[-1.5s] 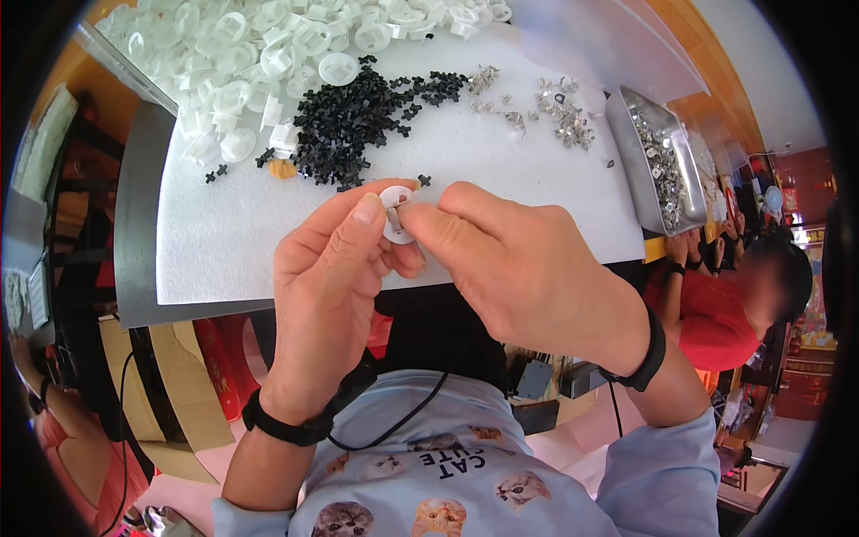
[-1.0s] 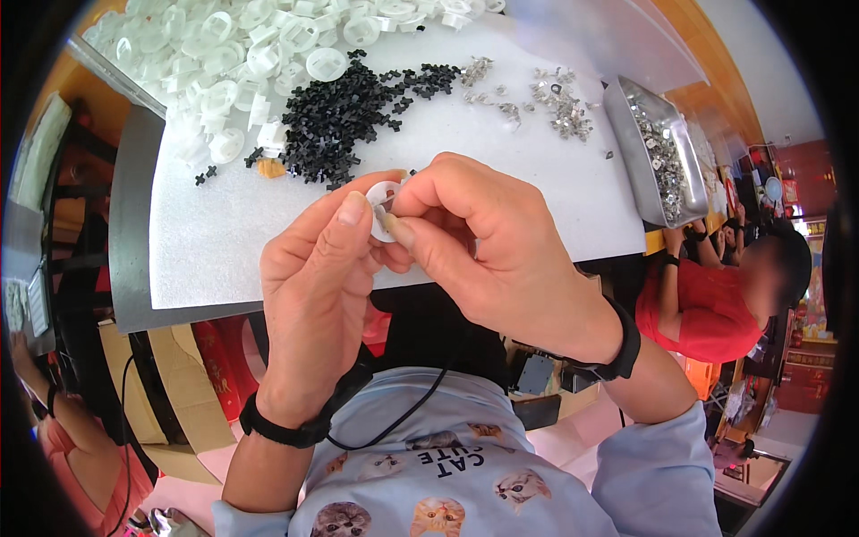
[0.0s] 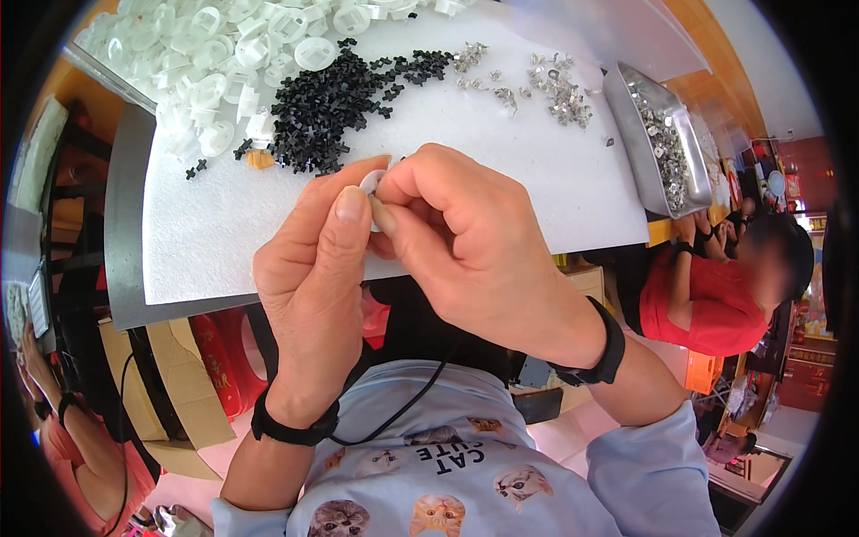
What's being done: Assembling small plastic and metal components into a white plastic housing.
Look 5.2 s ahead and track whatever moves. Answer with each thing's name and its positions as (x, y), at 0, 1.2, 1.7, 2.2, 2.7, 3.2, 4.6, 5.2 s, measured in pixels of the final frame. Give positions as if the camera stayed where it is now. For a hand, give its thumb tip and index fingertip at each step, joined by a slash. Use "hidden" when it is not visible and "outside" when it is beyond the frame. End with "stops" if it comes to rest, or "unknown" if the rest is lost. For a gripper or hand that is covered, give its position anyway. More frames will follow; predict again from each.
round white plastic housing: (374, 189) (399, 217) (384, 210) (367, 204) (367, 211) (368, 212) (354, 223) (367, 232)
small black cross-shaped plastic piece: hidden hidden (400, 128) (412, 133) (427, 142) hidden (333, 215) (351, 222)
small silver metal contact: hidden hidden (381, 212) (363, 209) (360, 212) (362, 213) (356, 233) (368, 238)
left hand: (349, 193)/(380, 166) (367, 206)/(398, 183) (348, 200)/(390, 178) (322, 192)/(376, 169) (310, 184)/(387, 179) (308, 186)/(382, 179) (290, 160)/(371, 211) (309, 166)/(388, 223)
right hand: (392, 205)/(399, 205) (418, 103)/(412, 101) (416, 128)/(422, 121) (435, 134)/(438, 131) (448, 151)/(446, 139) (459, 151)/(451, 141) (352, 210)/(353, 199) (367, 225)/(375, 197)

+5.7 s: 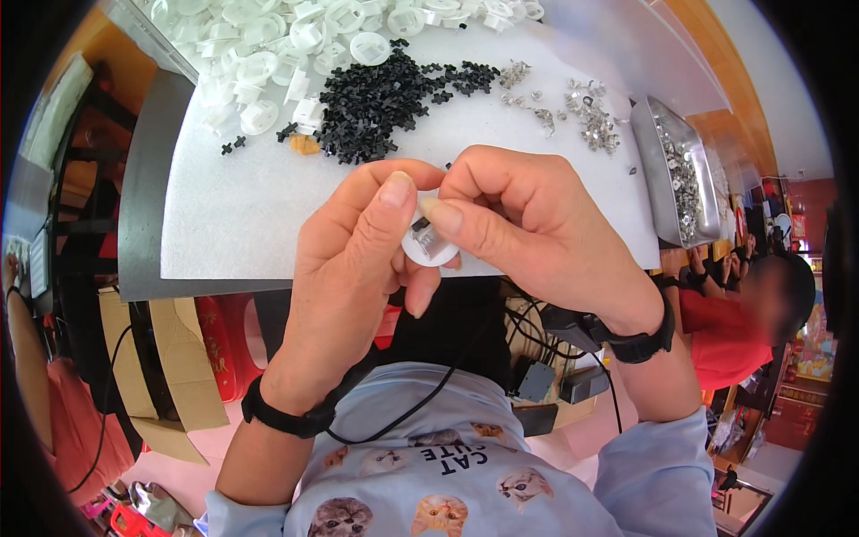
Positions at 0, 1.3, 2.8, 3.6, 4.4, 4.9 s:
round white plastic housing: (429, 238) (442, 228) (452, 229) hidden hidden hidden
round white plastic housing: hidden hidden hidden hidden (476, 28) (419, 203)
small black cross-shaped plastic piece: (420, 224) (439, 219) (448, 223) hidden hidden hidden
left hand: (394, 169)/(440, 185) (427, 218)/(458, 203) (438, 227)/(468, 205) unknown
right hand: (436, 217)/(456, 235) (457, 219)/(480, 228) (475, 219)/(484, 236) (515, 27)/(512, 32) (497, 36)/(499, 45) (477, 243)/(460, 207)

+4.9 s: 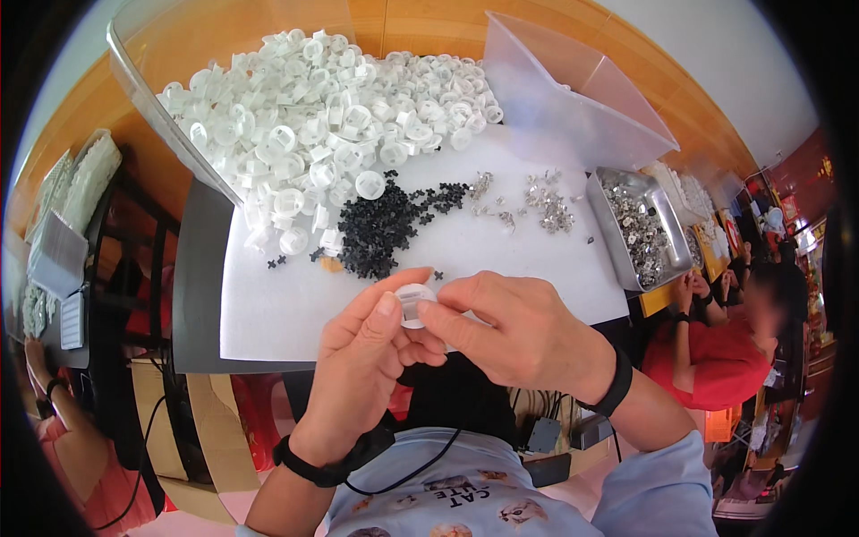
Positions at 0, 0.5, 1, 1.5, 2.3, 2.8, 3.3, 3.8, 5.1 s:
round white plastic housing: (413, 306) (424, 294) (421, 290) (425, 297) (423, 298) (421, 297) (422, 301) (419, 299) (425, 305)
small silver metal contact: hidden hidden hidden (519, 214) (432, 295) (419, 297) (421, 301) hidden hidden
left hand: (386, 298)/(423, 275) (411, 299)/(427, 269) (405, 290)/(422, 267) (404, 294)/(426, 277) (397, 291)/(423, 281) (393, 289)/(419, 281) (391, 291)/(417, 283) (400, 295)/(420, 284) (408, 302)/(426, 288)
right hand: (452, 327)/(438, 307) (521, 251)/(519, 257) (549, 224)/(542, 218) (534, 209)/(533, 211) (450, 297)/(456, 296) (456, 333)/(436, 303) (456, 331)/(442, 302) (432, 312)/(439, 308) (454, 223)/(439, 216)

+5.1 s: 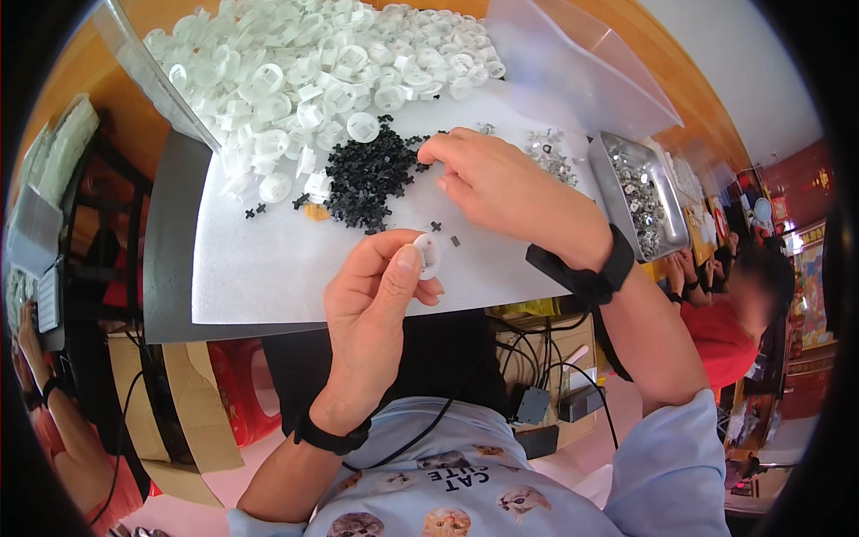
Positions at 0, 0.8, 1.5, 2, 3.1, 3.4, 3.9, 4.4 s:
round white plastic housing: (424, 256) (424, 258) (414, 264) (414, 276) (422, 278) (426, 270) (434, 272) (439, 278)
small black cross-shaped plastic piece: (421, 166) (425, 179) (415, 220) (406, 266) (412, 268) (417, 267) (429, 267) (434, 274)
small silver metal contact: hidden hidden (410, 263) (413, 281) (421, 282) (423, 278) hidden hidden
left hand: (406, 252)/(425, 238) (404, 251)/(425, 241) (372, 234)/(426, 246) (371, 225)/(424, 271) (378, 232)/(432, 253) (394, 241)/(439, 253) (418, 270)/(441, 249) (424, 281)/(450, 252)
right hand: (456, 171)/(439, 163) (444, 180)/(435, 179) (444, 210)/(449, 227) (426, 258)/(435, 255) (430, 256)/(445, 240) (436, 264)/(459, 275) (447, 264)/(469, 274) (451, 271)/(468, 280)

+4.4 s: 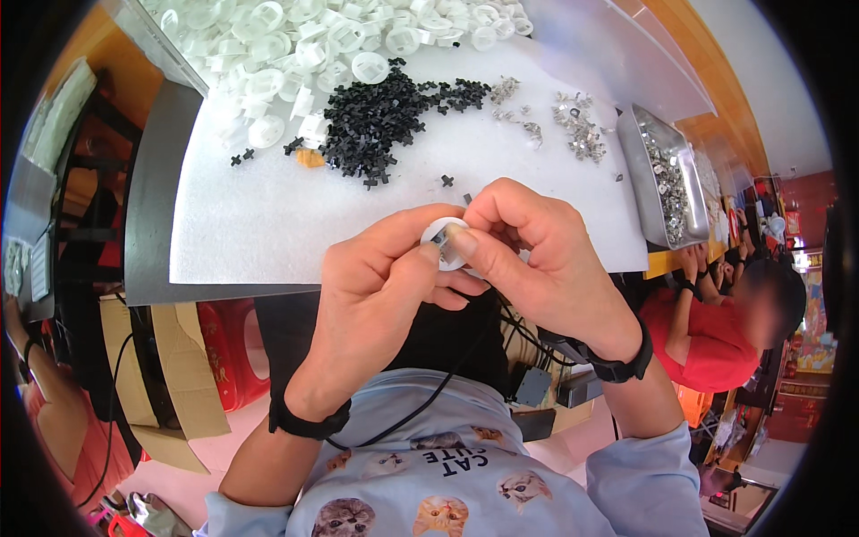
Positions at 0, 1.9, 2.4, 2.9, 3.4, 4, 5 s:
round white plastic housing: (447, 243) (459, 245) (493, 196) hidden hidden hidden hidden
round white plastic housing: hidden hidden hidden hidden (493, 56) (446, 225) (448, 228)
small black cross-shaped plastic piece: (440, 238) (456, 237) (490, 187) hidden hidden hidden hidden
left hand: (428, 244)/(461, 214) (454, 243)/(478, 226) (442, 227)/(456, 200) (450, 234)/(467, 213) (450, 238)/(469, 214) (434, 231)/(457, 196) (445, 238)/(453, 205)
right hand: (461, 236)/(481, 247) (474, 239)/(489, 251) (528, 181)/(528, 194) (530, 27)/(522, 20) (497, 59)/(513, 64) (462, 226)/(480, 246) (580, 138)/(575, 139)

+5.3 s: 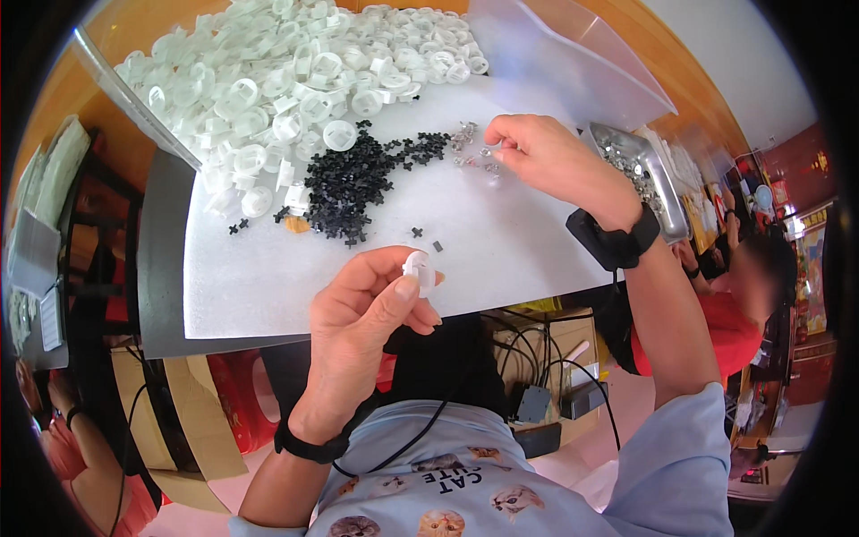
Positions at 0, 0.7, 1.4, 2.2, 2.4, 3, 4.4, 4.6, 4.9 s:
round white plastic housing: (419, 274) (412, 278) (402, 276) stops
small silver metal contact: hidden (494, 145) (402, 274) (401, 272) (401, 273) hidden hidden hidden hidden
left hand: (404, 275)/(418, 257) (386, 272)/(410, 264) (377, 268)/(406, 259) (374, 267)/(398, 254) (379, 269)/(400, 256) (383, 272)/(403, 259) stops
right hand: (510, 149)/(501, 148) (504, 144)/(507, 146) (424, 279)/(424, 272) (416, 283)/(418, 280) (417, 280)/(423, 281) (415, 282)/(420, 284) (423, 186)/(409, 179) (425, 181)/(410, 175) (472, 168)/(459, 163)

